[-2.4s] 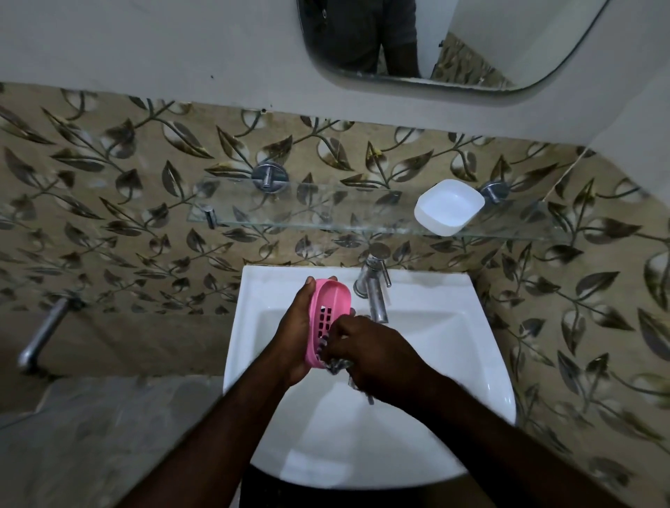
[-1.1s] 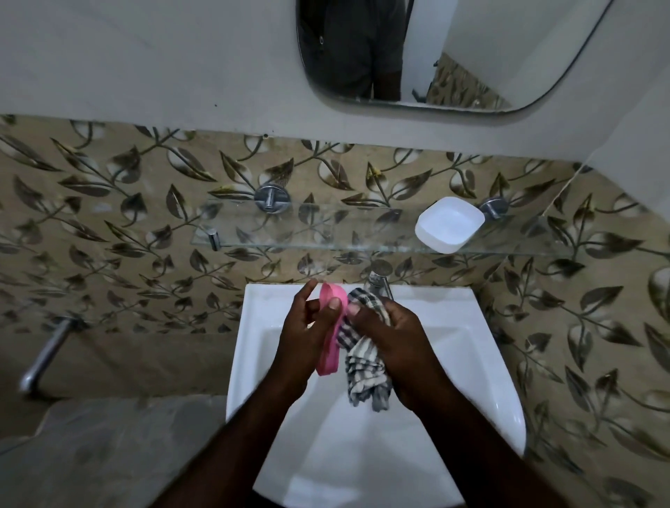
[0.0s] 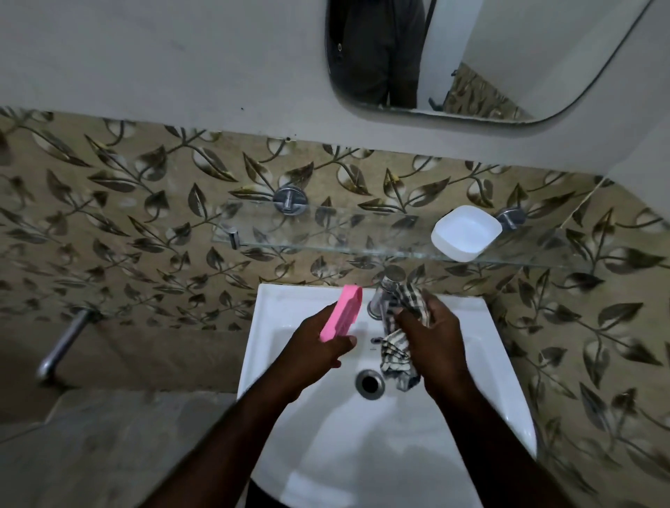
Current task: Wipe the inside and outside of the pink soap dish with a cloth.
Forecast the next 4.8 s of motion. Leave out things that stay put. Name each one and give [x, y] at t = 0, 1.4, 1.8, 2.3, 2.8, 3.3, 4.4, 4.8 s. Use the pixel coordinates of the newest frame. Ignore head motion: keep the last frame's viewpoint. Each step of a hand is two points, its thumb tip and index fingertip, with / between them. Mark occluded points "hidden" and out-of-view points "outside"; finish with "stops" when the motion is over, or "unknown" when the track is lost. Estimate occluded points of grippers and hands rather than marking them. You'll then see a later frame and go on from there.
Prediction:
pink soap dish: [342, 312] [330, 328] [336, 320] [331, 326] [322, 329] [330, 319] [335, 314] [334, 314]
checkered cloth: [399, 337] [345, 328] [379, 341] [381, 339] [336, 327] [353, 342] [364, 309] [367, 305]
left hand: [353, 338]/[356, 305] [336, 322]/[343, 326] [336, 330]/[338, 308] [329, 341]/[337, 317] [332, 322]/[329, 338] [328, 327]/[317, 341] [349, 327]/[348, 328] [335, 322]/[315, 339]
right hand: [396, 311]/[397, 302] [344, 332]/[327, 311] [372, 314]/[360, 301] [365, 304]/[363, 294] [339, 332]/[318, 301] [358, 321]/[339, 291] [362, 308]/[350, 281] [365, 305]/[353, 274]

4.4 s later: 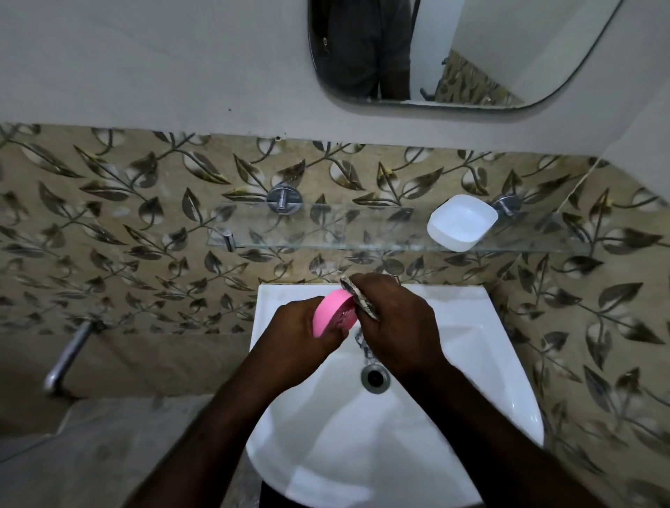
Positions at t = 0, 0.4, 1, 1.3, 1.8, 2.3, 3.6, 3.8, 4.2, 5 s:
pink soap dish: [334, 311] [332, 311] [327, 310] [325, 317] [332, 299] [335, 320] [311, 305] [308, 300] [322, 316] [324, 330]
checkered cloth: [362, 305] [365, 300] [359, 330] [357, 332] [379, 333] [361, 319] [359, 365] [378, 342] [326, 292] [322, 302]
left hand: [348, 323]/[347, 324] [334, 319]/[315, 337] [329, 320]/[337, 313] [329, 321]/[341, 314] [335, 322]/[337, 310] [338, 312]/[338, 281] [275, 266]/[326, 272] [264, 270]/[322, 270] [297, 270]/[347, 275] [307, 285]/[350, 295]
right hand: [360, 304]/[347, 277] [364, 300]/[350, 270] [360, 297]/[343, 266] [356, 306]/[340, 273] [362, 289]/[355, 277] [355, 281]/[342, 269] [342, 316]/[343, 323] [357, 311]/[363, 290] [339, 309]/[315, 276] [329, 309]/[311, 286]

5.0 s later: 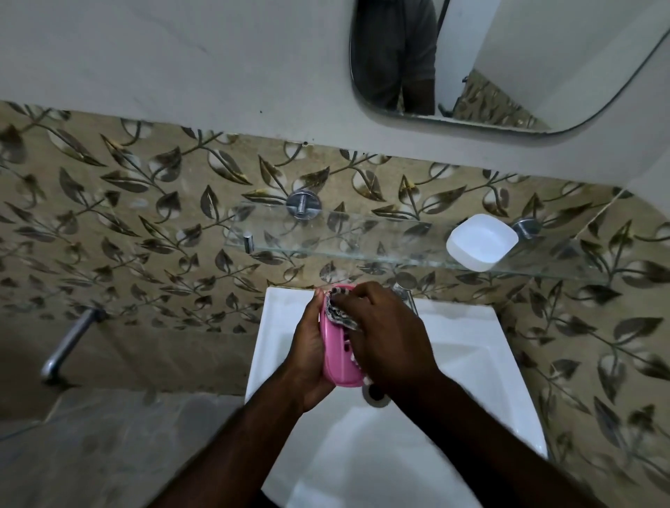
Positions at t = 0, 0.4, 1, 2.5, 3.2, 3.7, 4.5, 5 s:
pink soap dish: [337, 340] [331, 317] [332, 318] [339, 312] [328, 306] [319, 298] [319, 308] [322, 309]
checkered cloth: [338, 312] [332, 347] [329, 340] [359, 310] [365, 393] [347, 393] [363, 372] [320, 341]
left hand: [324, 293]/[365, 307] [311, 279]/[350, 307] [316, 278]/[354, 307] [324, 272]/[362, 284] [311, 261]/[340, 282] [297, 262]/[341, 282] [300, 273]/[347, 291] [302, 284]/[346, 309]
right hand: [345, 321]/[328, 295] [357, 359]/[319, 347] [354, 350]/[321, 339] [352, 295]/[347, 258] [344, 344]/[352, 354] [325, 354]/[315, 347] [338, 332]/[333, 319] [336, 366]/[313, 337]

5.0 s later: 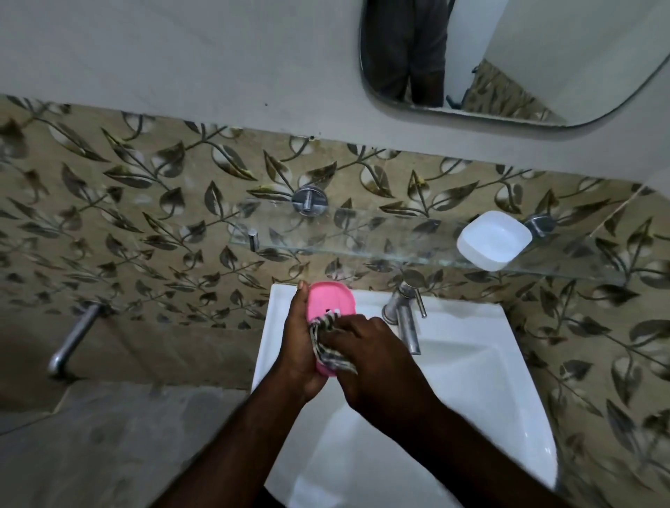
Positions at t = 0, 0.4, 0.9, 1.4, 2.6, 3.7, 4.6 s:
pink soap dish: [329, 309] [346, 316] [331, 297] [333, 324] [351, 334] [356, 320] [390, 295]
checkered cloth: [328, 342] [369, 296] [327, 329] [356, 359] [380, 335] [405, 350] [440, 342]
left hand: [309, 283]/[353, 308] [321, 273]/[366, 285] [305, 267]/[354, 289] [317, 283]/[362, 304] [347, 285]/[381, 297] [345, 301]/[361, 329] [421, 307]/[402, 277]
right hand: [344, 368]/[320, 338] [364, 303]/[350, 272] [355, 338]/[320, 321] [345, 334]/[345, 332] [371, 295]/[376, 284] [378, 302]/[366, 296] [416, 284]/[398, 285]

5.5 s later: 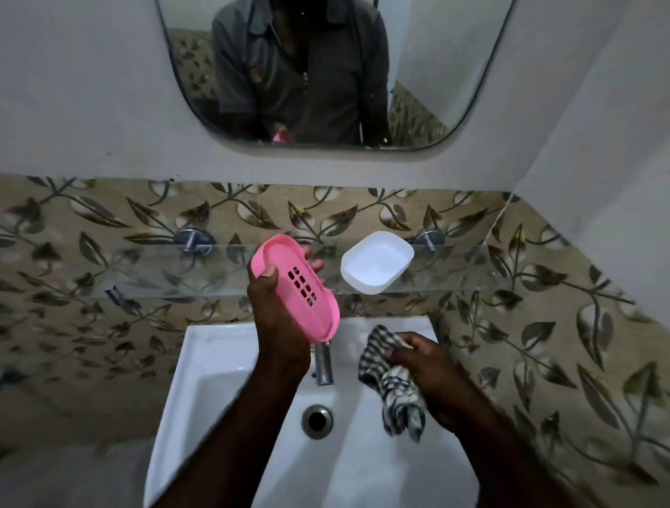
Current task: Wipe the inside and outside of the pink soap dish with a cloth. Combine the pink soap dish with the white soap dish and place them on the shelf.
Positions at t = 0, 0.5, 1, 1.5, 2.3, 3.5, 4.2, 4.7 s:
pink soap dish: [297, 287] [326, 288] [334, 281] [315, 279] [307, 316] [174, 324] [198, 276] [218, 297]
white soap dish lid: [377, 262] [377, 262] [377, 262] [379, 260] [328, 294] [194, 313] [212, 256] [213, 259]
checkered cloth: [394, 380] [388, 353] [394, 343] [390, 347] stops
left hand: [282, 268]/[290, 247] [326, 249]/[304, 242] [330, 234]/[326, 247] [307, 249]/[316, 249] [283, 280]/[289, 262] [161, 278]/[193, 268] [173, 291]/[187, 267] [306, 358]/[309, 362]
right hand: [388, 350]/[382, 347] [399, 346]/[396, 343] [418, 328]/[418, 322] [393, 257]/[417, 253] [329, 293]/[319, 280] [133, 375]/[184, 282] [177, 290]/[213, 242] [323, 341]/[323, 359]

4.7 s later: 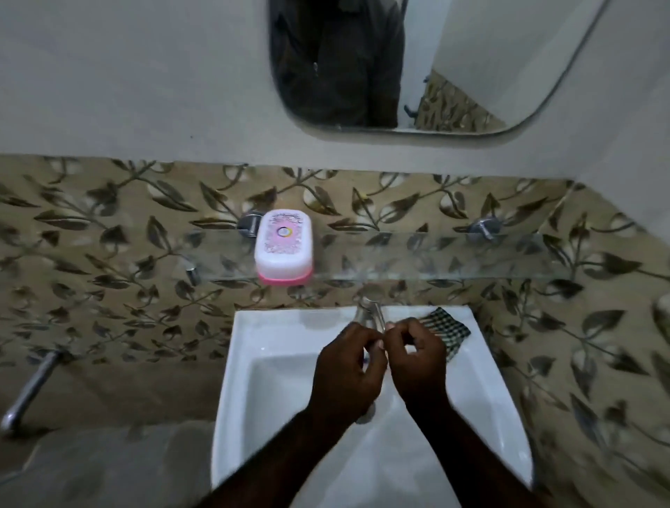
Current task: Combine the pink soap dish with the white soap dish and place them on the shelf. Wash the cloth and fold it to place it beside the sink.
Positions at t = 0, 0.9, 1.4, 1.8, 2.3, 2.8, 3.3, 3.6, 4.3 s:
checkered cloth: [445, 331] [459, 315] [471, 327] [480, 328] [467, 337] [483, 329] [497, 302] [478, 285] [496, 315]
left hand: [378, 341]/[380, 344] [439, 335]/[425, 330] [449, 323]/[450, 322] [474, 318]/[462, 315] [443, 318]/[451, 324] [432, 316]/[438, 314] [447, 340]/[443, 319] [406, 303]/[434, 308] [417, 320]/[430, 314]
right hand: [390, 325]/[391, 343] [457, 313]/[453, 310] [493, 314]/[462, 311] [469, 318]/[472, 314] [485, 317]/[469, 322] [538, 297]/[506, 292] [540, 250]/[499, 251] [532, 225]/[500, 225] [550, 258]/[548, 257]

